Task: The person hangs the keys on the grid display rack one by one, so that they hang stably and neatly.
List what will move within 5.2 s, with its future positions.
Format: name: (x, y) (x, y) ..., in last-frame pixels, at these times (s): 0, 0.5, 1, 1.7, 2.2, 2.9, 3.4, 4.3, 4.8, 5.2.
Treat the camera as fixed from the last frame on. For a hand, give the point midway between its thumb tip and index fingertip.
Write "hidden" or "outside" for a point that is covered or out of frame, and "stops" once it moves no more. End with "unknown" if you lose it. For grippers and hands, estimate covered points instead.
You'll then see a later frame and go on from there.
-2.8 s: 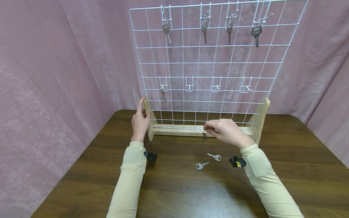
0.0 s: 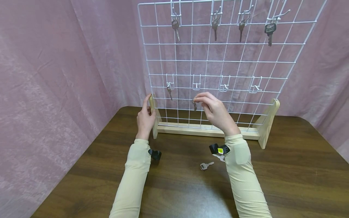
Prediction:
small metal key with ring: (195, 105) (197, 99) (196, 97) (195, 95) (195, 95) (197, 93) stops
right hand: (196, 102) (196, 95) (196, 92) (195, 93) (197, 95) (196, 94) (195, 94) (200, 98) (196, 123) (197, 140)

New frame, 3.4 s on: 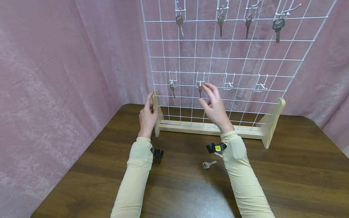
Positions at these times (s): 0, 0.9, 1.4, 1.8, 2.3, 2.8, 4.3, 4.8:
silver key with ring: (208, 164) (208, 164) (208, 164) (208, 164) (208, 164) (208, 164) (214, 168) (216, 167)
right hand: (199, 92) (203, 96) (199, 122) (200, 139) (198, 149) (203, 164) (204, 168) (202, 165)

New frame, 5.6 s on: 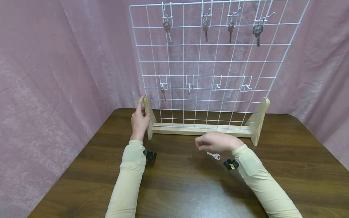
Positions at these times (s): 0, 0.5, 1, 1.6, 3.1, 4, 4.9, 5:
silver key with ring: (207, 149) (212, 132) (217, 129) (218, 127) (218, 95) (217, 93) stops
right hand: (198, 149) (211, 131) (214, 123) (216, 120) (218, 88) (218, 87) (208, 127) (207, 135)

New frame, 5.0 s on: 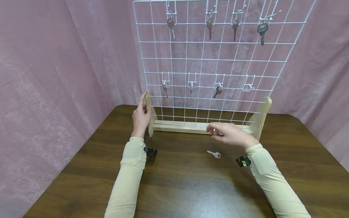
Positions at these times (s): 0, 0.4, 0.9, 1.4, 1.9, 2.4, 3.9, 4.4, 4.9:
silver square-headed key: (215, 154) (215, 154) (213, 153) (213, 155) (214, 148) (222, 134) (251, 107) (253, 101) (251, 95)
right hand: (208, 134) (215, 149) (216, 154) (215, 155) (215, 145) (220, 131) (251, 98) (255, 92) (254, 86)

